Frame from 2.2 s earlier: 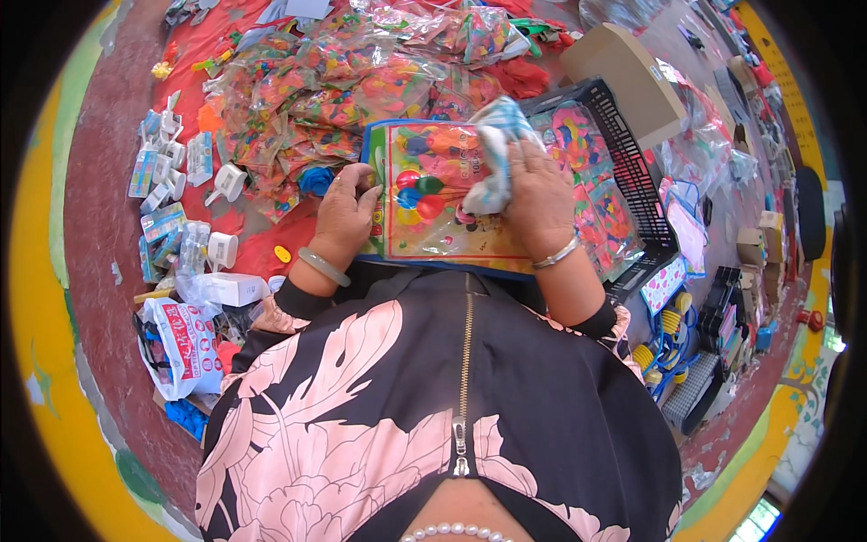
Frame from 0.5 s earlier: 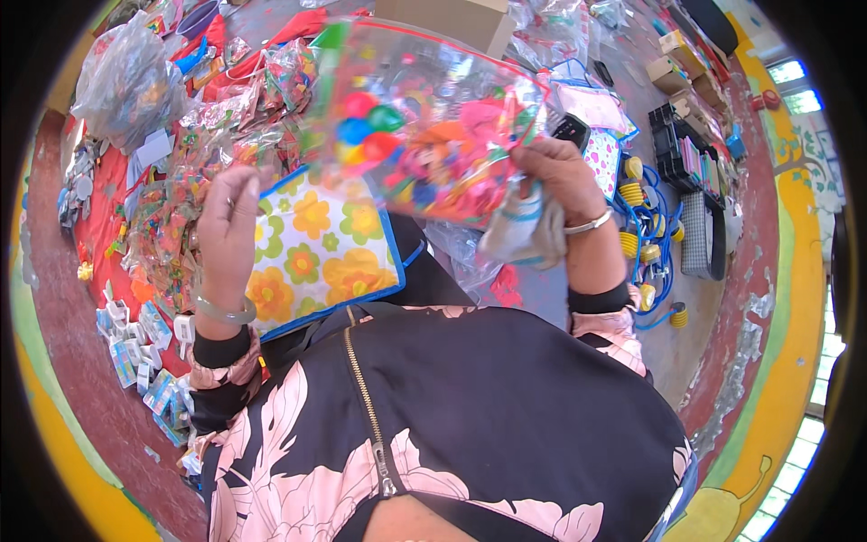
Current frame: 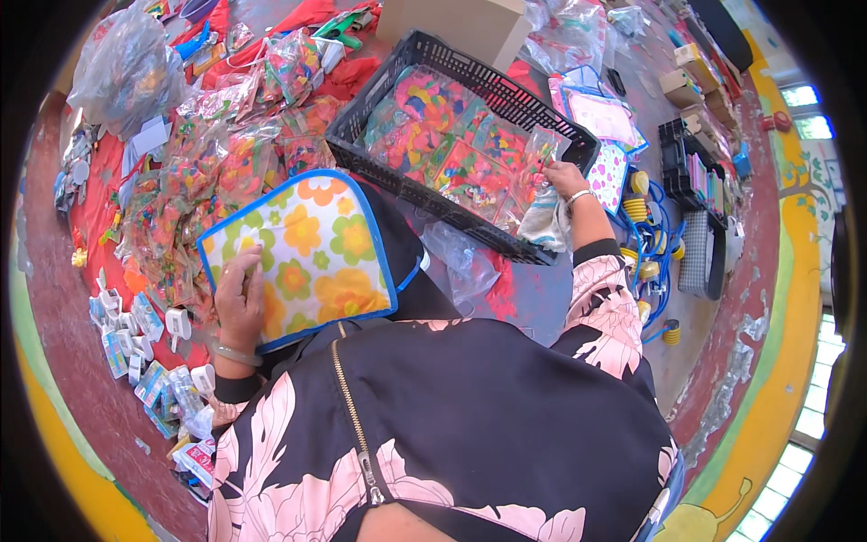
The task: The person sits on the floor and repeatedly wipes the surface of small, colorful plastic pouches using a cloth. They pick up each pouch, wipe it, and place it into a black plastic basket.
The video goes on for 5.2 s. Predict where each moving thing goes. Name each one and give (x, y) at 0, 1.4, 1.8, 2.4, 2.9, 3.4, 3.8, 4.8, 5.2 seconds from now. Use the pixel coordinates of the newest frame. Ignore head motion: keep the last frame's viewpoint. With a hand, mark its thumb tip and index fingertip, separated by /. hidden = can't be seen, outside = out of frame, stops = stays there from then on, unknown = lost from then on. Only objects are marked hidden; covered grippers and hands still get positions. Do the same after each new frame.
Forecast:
white cloth with blue stripes: (545, 220) (271, 229) (286, 221) (298, 208) (293, 212) (281, 236) (279, 352) (374, 297) (398, 281)
clear pouch of colorful balloons: (499, 173) (382, 238) stops
clear pouch of colorful balloons: hidden hidden hidden hidden (218, 257) (123, 303) (121, 228) (244, 279) (250, 268)
left hand: (255, 268)/(256, 257) (246, 271)/(258, 260) (211, 290)/(220, 288) (249, 254)/(254, 260) (212, 264)/(214, 260) (107, 352)/(102, 338) (116, 323)/(97, 308) (158, 328)/(189, 271) (179, 312)/(173, 286)
right hand: (540, 170)/(544, 173) (309, 255)/(287, 248) (318, 235)/(299, 230) (327, 230)/(309, 221) (324, 229)/(303, 223) (321, 228)/(298, 232) (215, 271)/(218, 257) (311, 216)/(295, 208) (328, 175)/(317, 173)

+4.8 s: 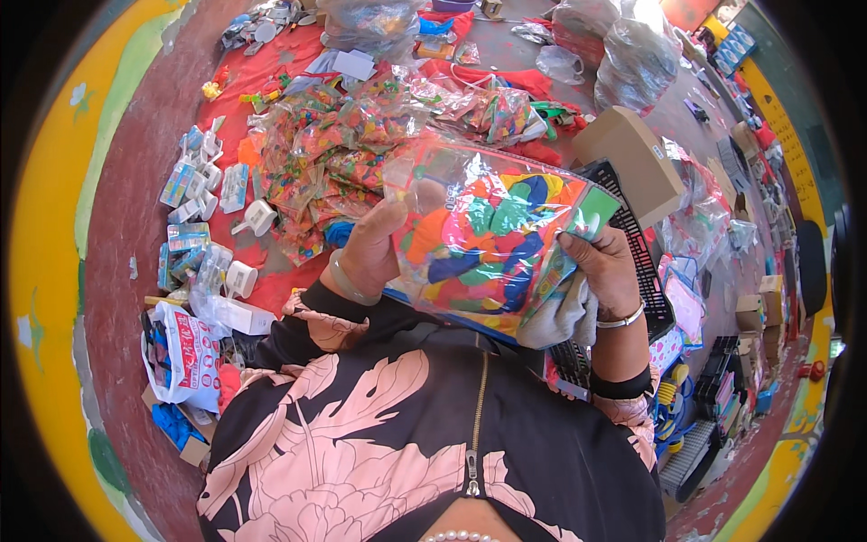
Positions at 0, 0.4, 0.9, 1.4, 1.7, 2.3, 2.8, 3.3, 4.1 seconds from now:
white cloth with blue stripes: (562, 314) (572, 316) (577, 325) (571, 330) (563, 326) (607, 244) (437, 206) (554, 264) (564, 266)
clear pouch of colorful balloons: (494, 237) (501, 235) (496, 244) (502, 258) (475, 250) (477, 258) (501, 247) (471, 259) (468, 255)
left hand: (394, 200)/(443, 193) (428, 209)/(431, 189) (387, 194)/(404, 195) (410, 197)/(415, 202) (380, 176)/(385, 182) (408, 207)/(403, 208) (402, 205)/(403, 201) (403, 203)/(402, 201) (414, 195)/(410, 200)
right hand: (563, 240)/(557, 228) (581, 226)/(573, 220) (579, 240)/(572, 229) (566, 254)/(560, 244) (555, 246)/(547, 242) (658, 192)/(649, 179) (421, 263)/(424, 228) (563, 264)/(565, 247) (547, 222)/(550, 216)

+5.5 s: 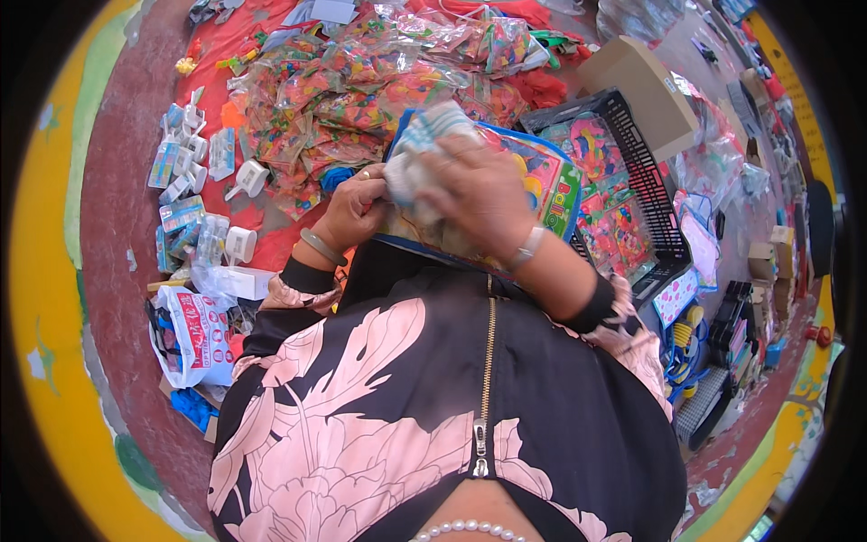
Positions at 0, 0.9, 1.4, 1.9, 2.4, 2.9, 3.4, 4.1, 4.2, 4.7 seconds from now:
white cloth with blue stripes: (428, 156) (590, 244) (607, 292) (587, 287) (701, 306) (640, 286) (631, 312) (493, 166) (492, 164) (500, 166)
clear pouch of colorful balloons: (522, 176) (484, 203) (517, 197) (622, 159) (698, 250) (629, 242) (619, 240) stops
left hand: (385, 203)/(394, 201) (390, 205)/(396, 201) (503, 144)/(510, 138) (684, 96)/(694, 99) (489, 78)/(498, 89) (422, 135)/(428, 144) (435, 132)/(440, 141) (283, 165)/(295, 172) (298, 176)/(304, 180) (345, 174)/(351, 171)
right hand: (430, 188)/(429, 153) (612, 242)/(604, 231) (613, 254)/(605, 220) (606, 234)/(604, 216) (717, 266)/(712, 268) (654, 264)/(654, 266) (641, 298)/(646, 300) (501, 208)/(489, 182) (502, 208)/(491, 185) (522, 197)/(507, 179)

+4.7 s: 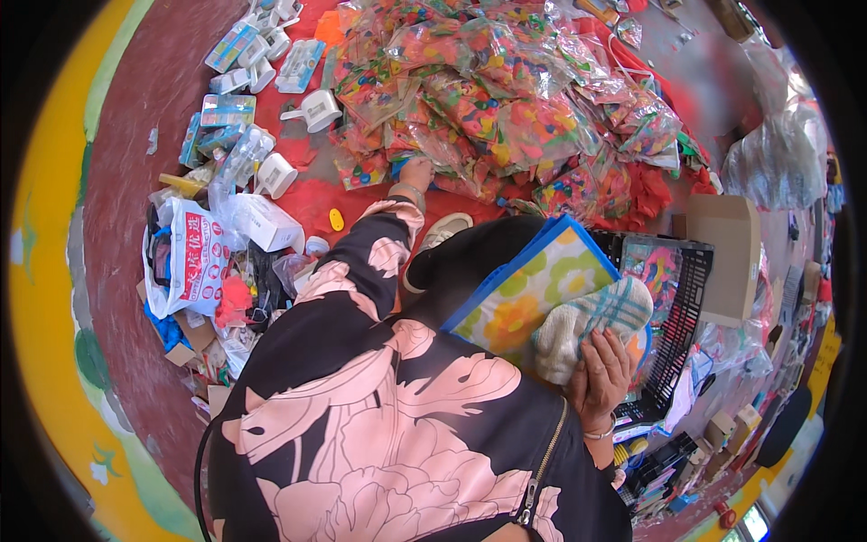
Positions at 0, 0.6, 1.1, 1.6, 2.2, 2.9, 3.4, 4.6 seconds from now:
white cloth with blue stripes: (589, 322) (593, 325) (585, 324) (634, 434) (690, 475) (696, 441) (657, 419) (554, 275)
clear pouch of colorful balloons: hidden (461, 166) (436, 132) (644, 329) (730, 394) (725, 336) (664, 331) (586, 330)
left hand: (427, 160)/(435, 160) (457, 172)/(450, 167) (404, 129)/(402, 128) (583, 281)/(617, 259) (691, 327)/(698, 256) (645, 279)/(662, 275) (609, 269)/(604, 279) (509, 253)/(512, 248)
right hand: (585, 363)/(586, 344) (584, 364)/(585, 347) (568, 360)/(579, 361) (676, 395)/(734, 352) (743, 436)/(732, 432) (753, 409)/(742, 407) (703, 378)/(693, 373) (512, 319)/(534, 287)

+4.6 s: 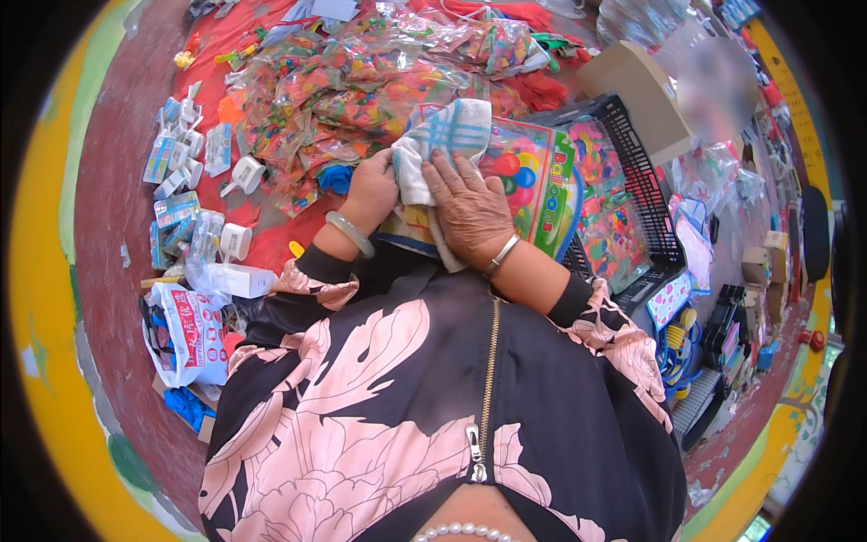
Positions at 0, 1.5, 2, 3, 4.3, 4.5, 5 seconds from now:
white cloth with blue stripes: (442, 146) (621, 190) (606, 232) (425, 155) (578, 210) (613, 199) (732, 262)
clear pouch of colorful balloons: (515, 183) (496, 174) (484, 185) (505, 179) (506, 178) (518, 178) (657, 180)
left hand: (405, 160)/(409, 159) (422, 107)/(426, 114) (390, 165)/(410, 168) (396, 179)/(401, 171) (519, 173)/(526, 157) (544, 167)/(549, 156) (446, 26)/(428, 39)
right hand: (437, 204)/(433, 165) (624, 150)/(619, 143) (566, 264)/(563, 252) (419, 214)/(417, 175) (588, 172)/(587, 138) (633, 172)/(637, 160) (744, 191)/(742, 193)

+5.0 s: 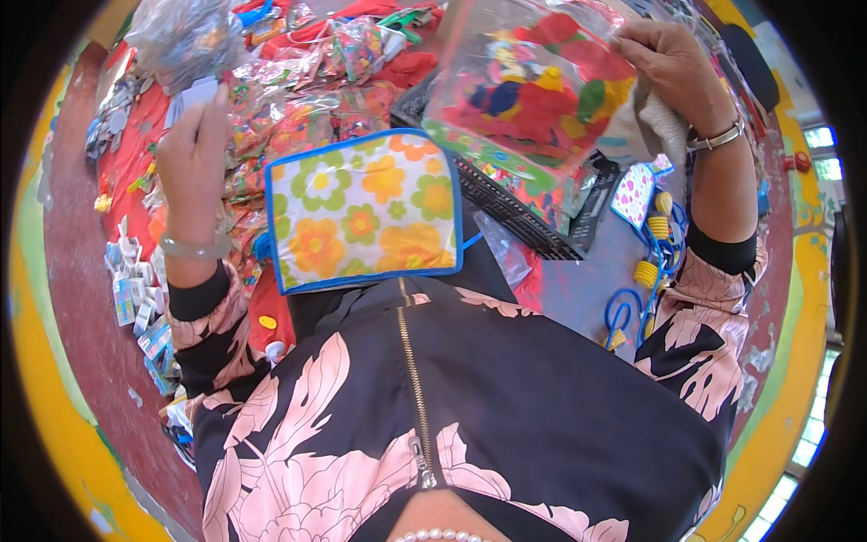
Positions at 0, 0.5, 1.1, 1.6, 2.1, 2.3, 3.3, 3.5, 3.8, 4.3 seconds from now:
white cloth with blue stripes: (648, 129) (599, 164) (594, 223) (459, 95) (386, 156) (390, 153) (397, 155) (390, 154) (381, 153) (374, 159)
clear pouch of colorful balloons: (531, 92) (588, 142) (527, 147) stops
clear pouch of colorful balloons: hidden hidden hidden hidden hidden hidden (267, 223) (266, 221) (256, 245) (188, 281)
left hand: (225, 101)/(224, 119) (310, 199)/(308, 200) (306, 198)/(305, 200) (310, 196)/(311, 197) (221, 243)/(232, 244) (225, 261)/(235, 264) (273, 222)/(269, 224) (261, 235)/(264, 234) (237, 258)/(245, 258) (174, 278)/(178, 282)
right hand: (616, 47)/(618, 50) (609, 119)/(609, 119) (615, 202)/(617, 207) (497, 72)/(487, 60) (410, 183)/(389, 170) (415, 179)/(394, 166) (422, 184)/(403, 169) (415, 183)/(395, 167) (408, 178)/(390, 168) (400, 177)/(386, 168)

